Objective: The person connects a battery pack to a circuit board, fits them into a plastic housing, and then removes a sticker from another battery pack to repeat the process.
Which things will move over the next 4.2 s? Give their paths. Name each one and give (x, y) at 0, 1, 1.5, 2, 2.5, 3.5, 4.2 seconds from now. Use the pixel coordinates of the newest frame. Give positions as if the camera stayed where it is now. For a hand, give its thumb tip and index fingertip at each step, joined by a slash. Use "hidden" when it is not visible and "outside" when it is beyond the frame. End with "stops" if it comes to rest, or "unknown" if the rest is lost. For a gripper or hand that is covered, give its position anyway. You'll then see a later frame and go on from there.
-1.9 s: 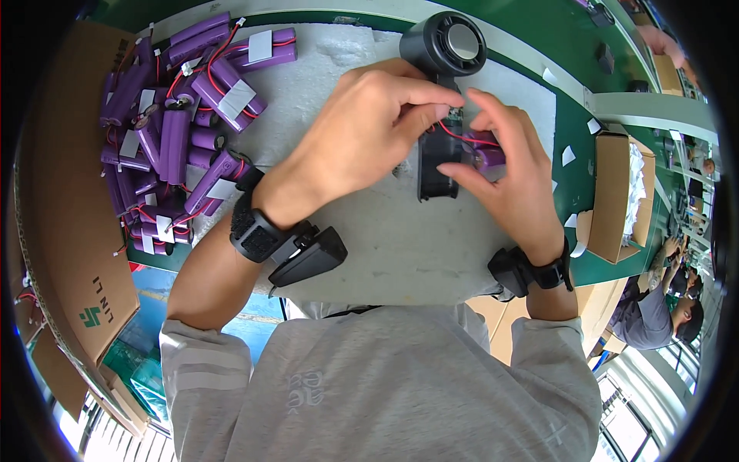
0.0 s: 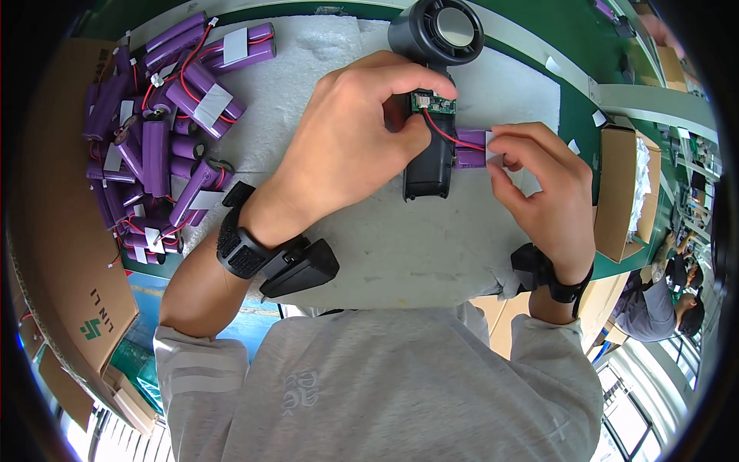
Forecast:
black handheld fan housing with circuit board: (433, 95) (428, 97) (462, 78) (466, 71) (463, 92) (445, 94) (439, 96)
purple battery pack with wires: (483, 149) (484, 155) (515, 152) (524, 144) (525, 165) (498, 211) (522, 187)
white sticker backing paper: (494, 148) (496, 150) (521, 146) (531, 140) (687, 124) hidden hidden
left hand: (407, 119)/(446, 93) (402, 122)/(443, 95) (430, 113)/(476, 82) (439, 108)/(477, 76) (435, 132)/(470, 100) (424, 125)/(454, 94) (431, 134)/(453, 99)
right hand: (498, 168)/(498, 151) (505, 170)/(509, 158) (529, 172)/(537, 166) (545, 152)/(555, 148) (677, 147)/(673, 136) (512, 253)/(475, 125) (533, 258)/(486, 118)

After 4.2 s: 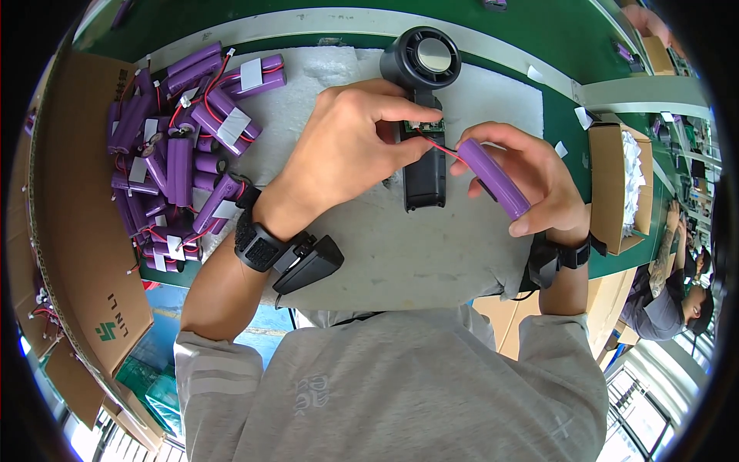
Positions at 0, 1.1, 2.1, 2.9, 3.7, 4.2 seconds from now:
purple battery pack with wires: (494, 179) (423, 184) (419, 176) stops
left hand: (419, 144)/(435, 115) (404, 134)/(425, 119) (377, 137)/(423, 118) (399, 141)/(418, 127) (401, 141)/(419, 125) (398, 139)/(415, 121)
right hand: (509, 235)/(462, 128) (430, 222)/(435, 178) (433, 211)/(421, 169) (432, 213)/(419, 167) (426, 210)/(436, 184) (426, 204)/(440, 181)

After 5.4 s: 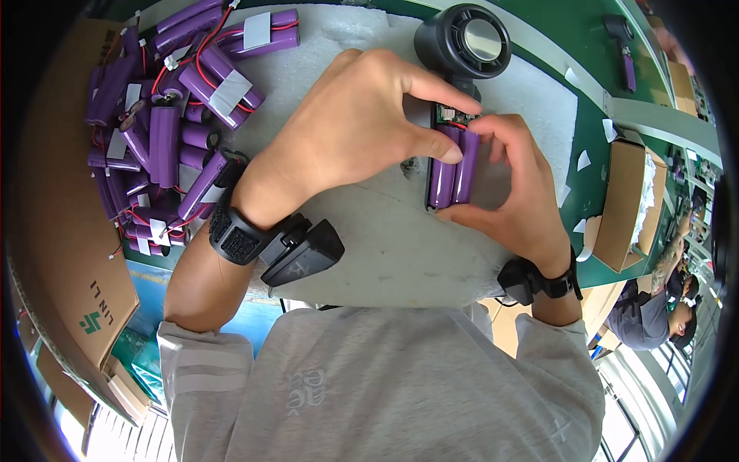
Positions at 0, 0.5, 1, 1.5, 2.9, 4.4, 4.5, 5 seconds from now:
black handheld fan housing with circuit board: (457, 98) (454, 117) (455, 111) (468, 52) hidden hidden hidden hidden
purple battery pack with wires: (454, 167) (448, 183) (450, 179) (457, 106) (676, 77) stops
purple battery pack with wires: (261, 33) (261, 33) (261, 33) (261, 33) (473, 65) (450, 108) (442, 107) (447, 140)
white sticker backing paper: (256, 30) (256, 30) (256, 30) (256, 30) (473, 65) hidden hidden hidden
left hand: (446, 149)/(465, 106) (444, 166)/(457, 120) (437, 153)/(460, 110) (420, 139)/(448, 57) (414, 167)/(384, 169) (513, 129)/(529, 69) (515, 115)/(523, 59) (511, 153)/(528, 102)
right hand: (447, 209)/(466, 122) (456, 215)/(454, 139) (448, 209)/(453, 134) (451, 149)/(469, 72) (455, 121)/(455, 73) (515, 141)/(493, 111) (518, 143)/(497, 136) (499, 161)/(489, 174)

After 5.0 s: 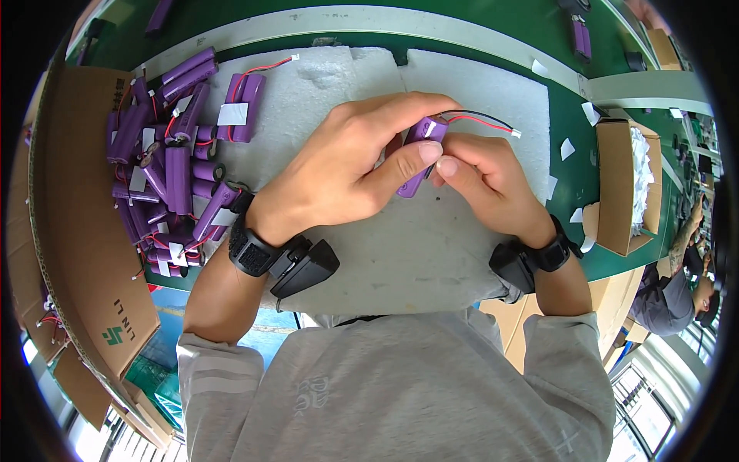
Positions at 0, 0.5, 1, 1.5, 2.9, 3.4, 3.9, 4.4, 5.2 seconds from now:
left hand: (433, 152)/(448, 106) (432, 160)/(452, 117) (435, 155)/(455, 114) (431, 159)/(452, 118) (427, 159)/(451, 121) (427, 161)/(458, 130) unknown
right hand: (434, 162)/(436, 176) (434, 170)/(432, 177) (439, 168)/(443, 181) (436, 170)/(438, 181) (433, 171)/(436, 178) (438, 174)/(442, 178) (438, 176)/(440, 178) (440, 180)/(435, 175) (444, 170)/(442, 175)

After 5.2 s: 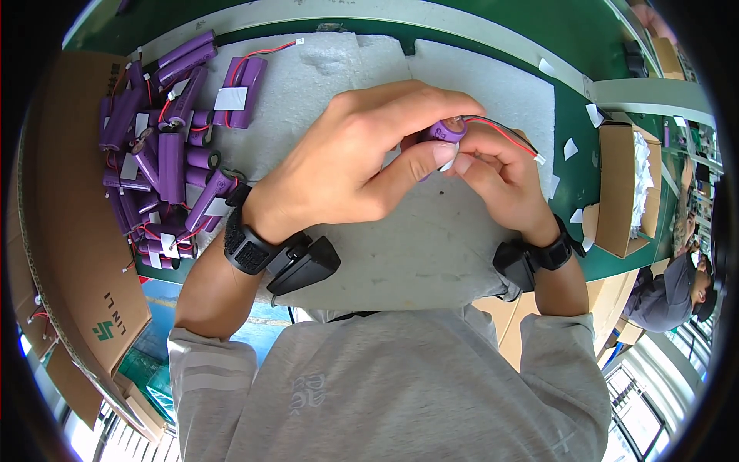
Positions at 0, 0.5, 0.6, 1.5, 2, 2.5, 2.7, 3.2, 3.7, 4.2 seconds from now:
white sticker backing paper: (448, 162) (447, 166) (446, 167) (448, 165) (452, 160) (456, 152) (454, 152) (453, 148) stops
left hand: (444, 149)/(476, 111) (443, 151)/(474, 117) (442, 151)/(474, 117) (441, 150)/(476, 115) (439, 150)/(476, 112) (444, 147)/(472, 99) (442, 146)/(472, 99) (439, 142)/(471, 96) (438, 141)/(467, 90) (440, 138)/(463, 87)

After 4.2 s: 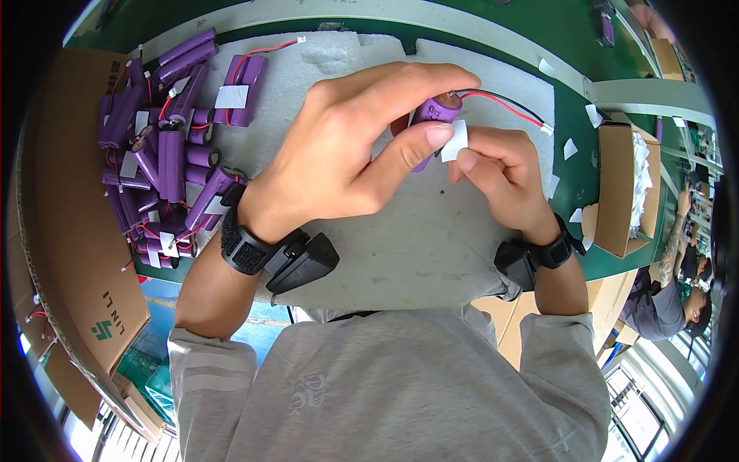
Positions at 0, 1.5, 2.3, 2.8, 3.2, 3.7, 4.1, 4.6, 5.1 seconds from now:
purple battery pack with wires: (433, 127) (453, 138) (453, 142) (453, 142) (451, 140) (444, 136) (443, 134) (446, 128) (500, 109)
white sticker backing paper: (455, 141) (466, 152) (454, 164) (446, 172) (446, 170) (442, 167) (451, 162) (463, 154) (476, 147)
left hand: (443, 134)/(466, 84) (455, 154)/(484, 113) (452, 156)/(486, 121) (448, 155)/(484, 122) (447, 155)/(479, 121) (444, 149)/(470, 116) (443, 148)/(467, 113) (444, 142)/(470, 105) (495, 126)/(523, 91)
right hand: (461, 158)/(453, 169) (450, 171)/(434, 138) (447, 167)/(439, 152) (448, 166)/(437, 152) (447, 165)/(437, 148) (445, 165)/(437, 147) (445, 170)/(442, 156) (447, 165)/(446, 152) (485, 151)/(487, 145)

